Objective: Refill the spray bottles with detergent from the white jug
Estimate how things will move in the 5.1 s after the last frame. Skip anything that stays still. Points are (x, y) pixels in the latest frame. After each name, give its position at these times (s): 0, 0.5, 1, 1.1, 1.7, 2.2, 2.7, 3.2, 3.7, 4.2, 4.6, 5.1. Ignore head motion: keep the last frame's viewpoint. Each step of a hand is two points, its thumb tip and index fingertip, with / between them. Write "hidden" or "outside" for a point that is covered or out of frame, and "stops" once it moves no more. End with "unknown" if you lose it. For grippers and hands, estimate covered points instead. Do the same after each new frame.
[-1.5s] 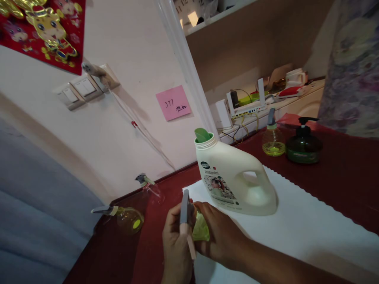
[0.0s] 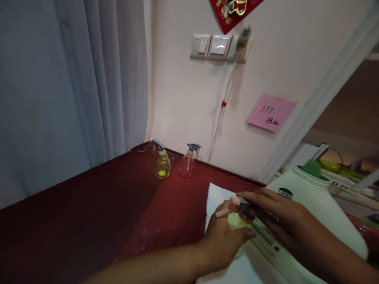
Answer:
ribbed yellow bottle: (238, 231) (240, 227) (240, 226) (240, 226) (239, 228) (241, 227) (243, 229) (241, 230) (245, 234) (245, 238) stops
grey and pink spray head: (242, 206) (244, 200) (248, 197) (247, 197) (244, 198) (246, 199) (249, 199) (245, 197) (248, 198) stops
left hand: (258, 234)/(250, 212) (261, 228)/(250, 203) (260, 230)/(247, 205) (258, 229)/(247, 204) (259, 232)/(249, 205) (270, 225)/(252, 201) (265, 225)/(258, 207) (265, 218)/(255, 201) (262, 215)/(264, 211) (260, 218)/(258, 215) (263, 222)/(251, 200) (263, 223)/(255, 210)
right hand: (253, 208)/(235, 196) (253, 206)/(242, 202) (253, 204)/(246, 201) (253, 204)/(245, 201) (253, 205)/(242, 199) (254, 206)/(245, 202) (257, 206)/(248, 205) (254, 203)/(244, 200) (257, 204)/(243, 197) (257, 206)/(245, 199) stops

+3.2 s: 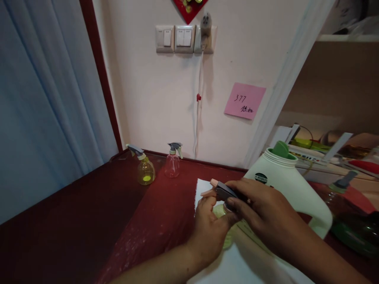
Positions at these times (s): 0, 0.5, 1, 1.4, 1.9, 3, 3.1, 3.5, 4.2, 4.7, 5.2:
ribbed yellow bottle: (223, 226) (226, 229) (226, 234) stops
left hand: (243, 210)/(234, 193) (240, 207)/(243, 202) (238, 211)/(238, 207) (242, 214)/(231, 193) (241, 215)/(236, 202) (249, 219)/(230, 197) (247, 215)/(231, 197) (247, 215)/(234, 195) (247, 216)/(231, 193) (242, 214)/(235, 198) (239, 210)/(239, 201)

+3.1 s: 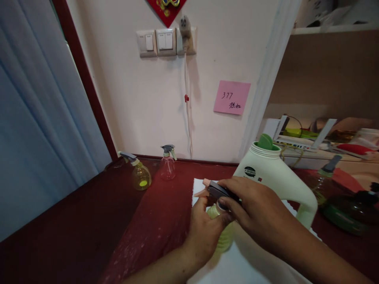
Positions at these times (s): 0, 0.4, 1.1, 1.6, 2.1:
left hand: (237, 210)/(223, 194) (237, 209)/(225, 191) (237, 211)/(223, 189) (233, 209)/(227, 194) (229, 206)/(231, 196)

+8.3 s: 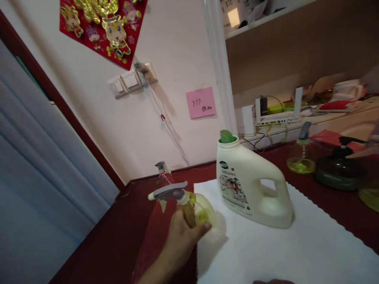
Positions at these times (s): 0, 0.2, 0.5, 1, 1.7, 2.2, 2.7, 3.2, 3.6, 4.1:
smooth yellow bottle: (201, 212) (215, 218) (215, 218) (213, 220) (216, 223) (214, 223) stops
grey and pale green spray head: (172, 194) (192, 199) (197, 190) (196, 193) (198, 168) (209, 152) (198, 168) (164, 197) (145, 210) (156, 222)
left hand: (211, 222)/(200, 204) (227, 231)/(212, 207) (228, 230)/(210, 202) (228, 233)/(209, 203) (228, 241)/(208, 204) (229, 243)/(205, 204) (180, 205)/(175, 191) (166, 217)/(166, 206) (143, 222)/(146, 214) (152, 233)/(155, 223)

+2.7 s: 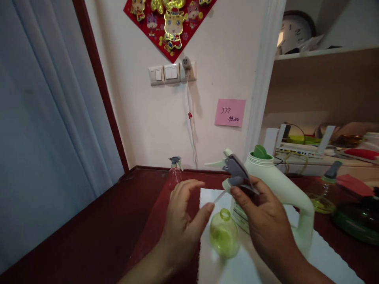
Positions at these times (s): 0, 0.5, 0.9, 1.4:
grey and pale green spray head: (236, 171) (192, 189) (155, 197) (158, 212)
left hand: (208, 202)/(204, 187) (191, 209)/(192, 199) (152, 208)/(154, 201) (153, 221)/(157, 213)
right hand: (232, 184)/(235, 178) (189, 205)/(189, 195) (215, 264)/(208, 254) unknown

